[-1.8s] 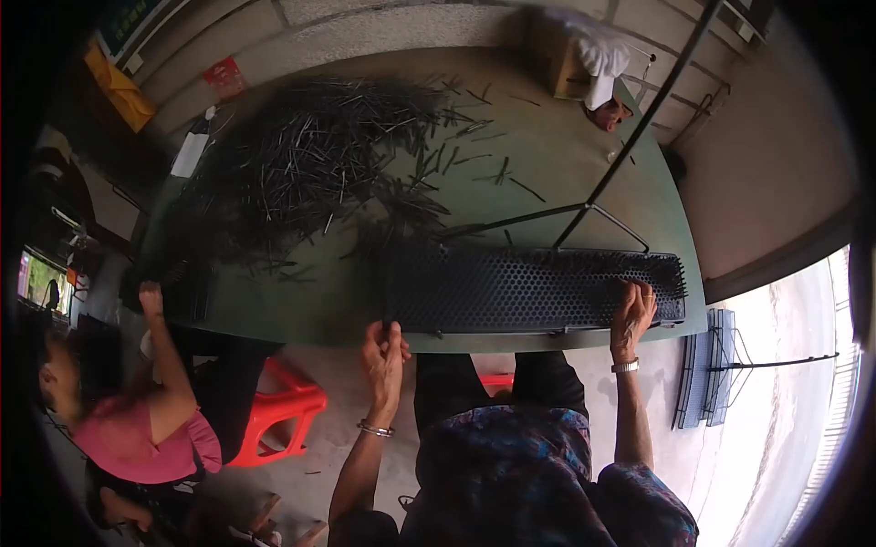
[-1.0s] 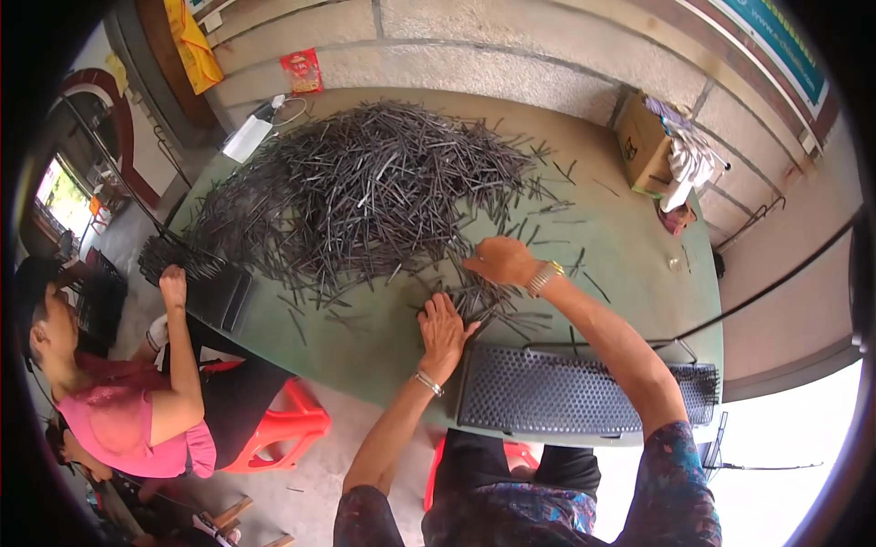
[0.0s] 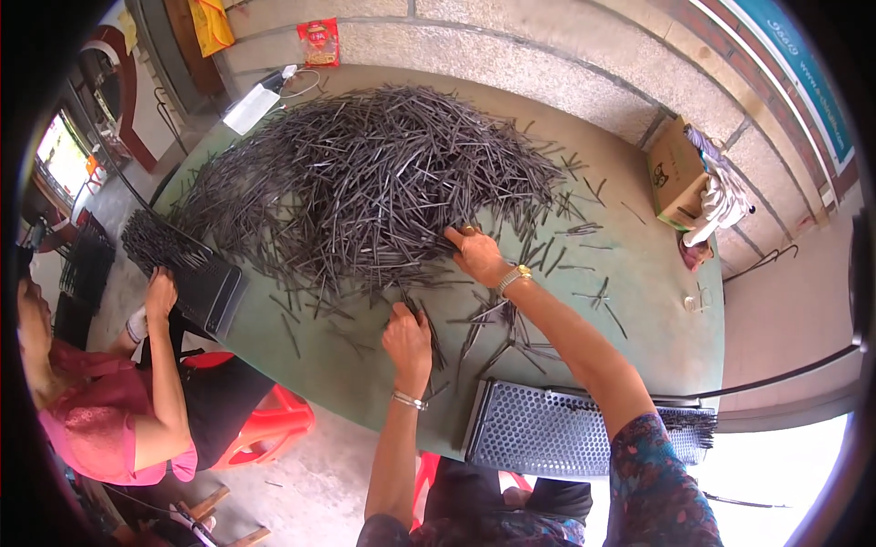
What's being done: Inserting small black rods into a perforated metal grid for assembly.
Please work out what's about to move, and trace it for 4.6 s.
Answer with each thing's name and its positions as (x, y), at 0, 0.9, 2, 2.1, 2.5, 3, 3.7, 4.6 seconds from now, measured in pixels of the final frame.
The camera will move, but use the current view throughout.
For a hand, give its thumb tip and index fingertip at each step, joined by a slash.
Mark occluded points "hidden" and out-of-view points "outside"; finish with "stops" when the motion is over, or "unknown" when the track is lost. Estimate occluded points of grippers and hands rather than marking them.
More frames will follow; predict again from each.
bundle of small black rods: hidden (447, 300) (453, 293) (458, 292) (461, 281) (454, 276) (454, 304) (428, 297)
left hand: (421, 310)/(404, 313) (413, 309)/(414, 311) (447, 262)/(447, 267) (448, 261)/(448, 266) (431, 244)/(440, 249) (415, 242)/(427, 248) (450, 270)/(453, 265) (456, 313)/(424, 287)
right hand: (456, 257)/(448, 230) (502, 283)/(507, 279) (465, 282)/(462, 274) (470, 276)/(468, 267) (490, 285)/(480, 299) (525, 275)/(519, 281) (457, 301)/(466, 283) (413, 295)/(426, 290)

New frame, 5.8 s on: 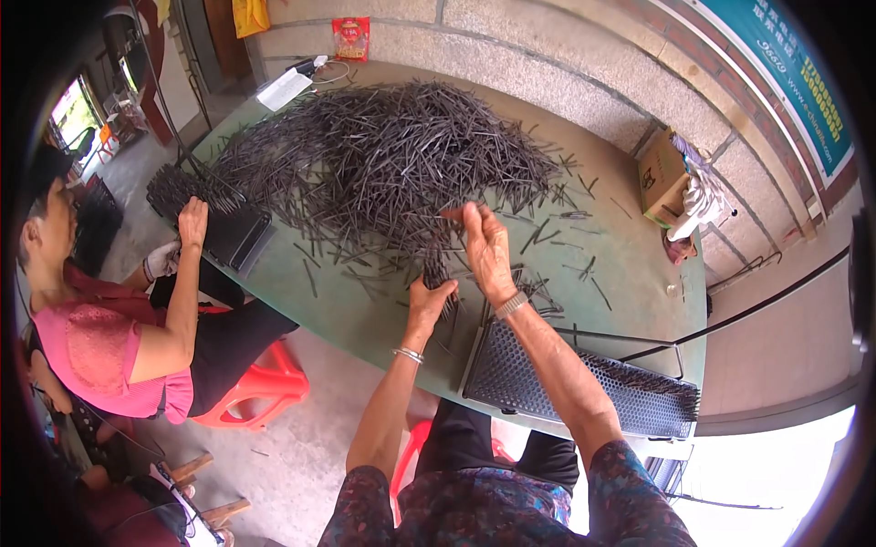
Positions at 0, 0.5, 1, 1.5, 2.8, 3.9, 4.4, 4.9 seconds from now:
bundle of small black rods: (437, 275) (438, 282) (419, 286) (417, 290) (505, 305) (513, 340) stops
left hand: (454, 278)/(447, 271) (424, 245)/(440, 244) (439, 287)/(418, 270) (437, 290)/(418, 271) (499, 273)/(503, 278) (511, 303)/(513, 310) stops
right hand: (462, 209)/(447, 216) (442, 269)/(440, 245) (431, 262)/(423, 262) (415, 274)/(416, 272) (547, 292)/(544, 287) (577, 346)/(580, 342) (573, 347)/(577, 340) (567, 350)/(569, 338)

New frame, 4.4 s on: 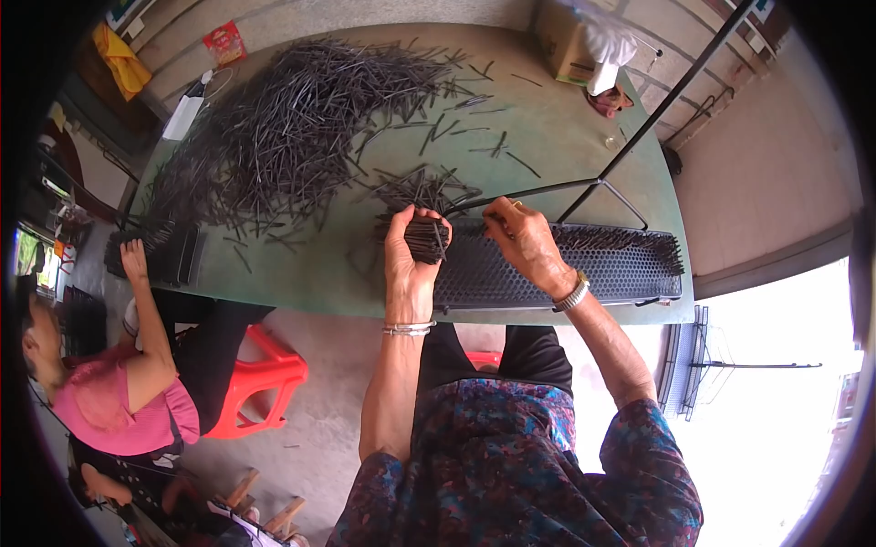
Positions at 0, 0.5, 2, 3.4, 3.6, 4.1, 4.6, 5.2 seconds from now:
bundle of small black rods: (426, 238) (425, 241) (440, 245) (481, 308) (488, 312) (495, 317) stops
left hand: (408, 204)/(414, 210) (407, 206)/(413, 212) (424, 210)/(430, 217) (500, 293)/(502, 295) (508, 301)/(507, 304) (518, 312)/(517, 313) (521, 316)/(519, 317) (516, 306)/(516, 307)
right hand: (491, 221)/(493, 213) (487, 227)/(484, 213) (474, 234)/(479, 227) (532, 223)/(533, 221) (529, 213)/(531, 211) (517, 226)/(518, 217) (516, 250)/(516, 239) (531, 212)/(534, 208)

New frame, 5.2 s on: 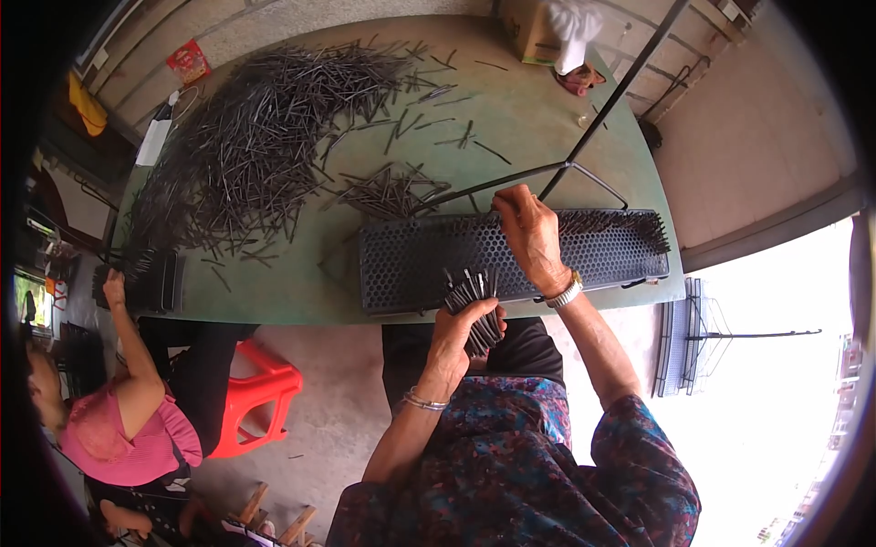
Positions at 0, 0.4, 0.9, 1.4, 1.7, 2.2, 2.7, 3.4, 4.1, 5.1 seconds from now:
right hand: (500, 203)/(503, 198) (481, 212)/(482, 201) (492, 269)/(490, 271) (522, 206)/(524, 206) (515, 203)/(517, 201) (507, 214)/(507, 208) (499, 222)/(497, 213) (496, 276)/(494, 271) (508, 274)/(503, 272) (525, 213)/(527, 208)

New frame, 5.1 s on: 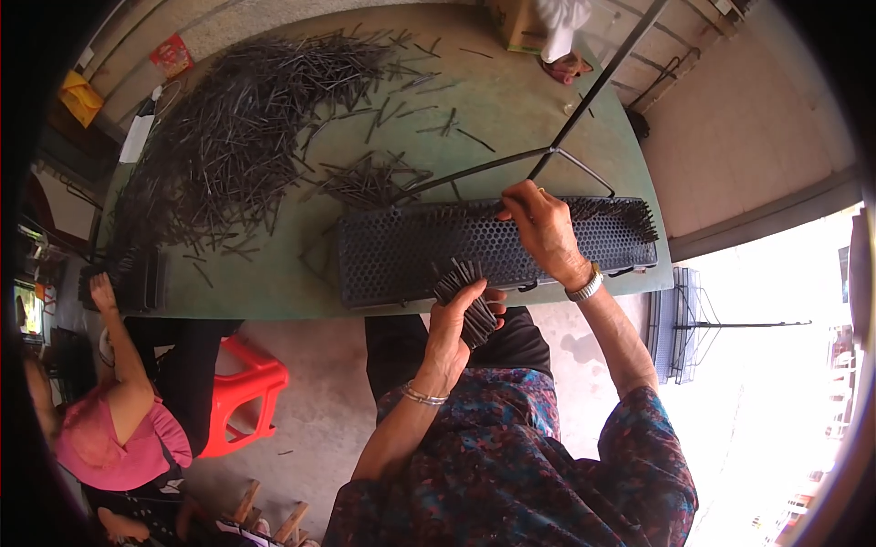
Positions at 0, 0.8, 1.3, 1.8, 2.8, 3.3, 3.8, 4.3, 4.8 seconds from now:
right hand: (510, 201)/(512, 196) (495, 210)/(495, 200) (490, 263)/(486, 263) (529, 213)/(529, 211) (510, 219)/(512, 202) (498, 271)/(495, 264) (502, 272)/(499, 267) (543, 215)/(545, 212) (531, 205)/(536, 203)

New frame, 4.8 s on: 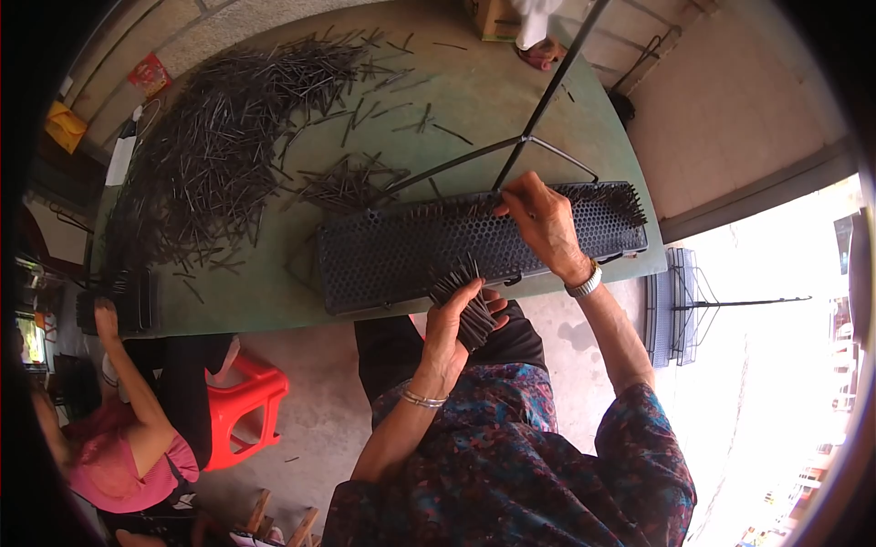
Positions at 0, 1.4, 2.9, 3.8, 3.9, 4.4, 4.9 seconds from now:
bundle of small black rods: (464, 305) (468, 303) (473, 303) (481, 301) (484, 301) (490, 300) (503, 301)
left hand: (473, 282)/(480, 283) (482, 281)/(485, 276) (484, 280)/(490, 283) (489, 277)/(497, 275) (493, 278)/(500, 279) (502, 278)/(504, 277) (518, 277)/(523, 274)
right hand: (508, 197)/(513, 195) (492, 265)/(488, 263) (512, 205)/(510, 190) (541, 206)/(544, 202) (536, 200)/(539, 194) (522, 213)/(532, 206) (526, 263)/(522, 262)

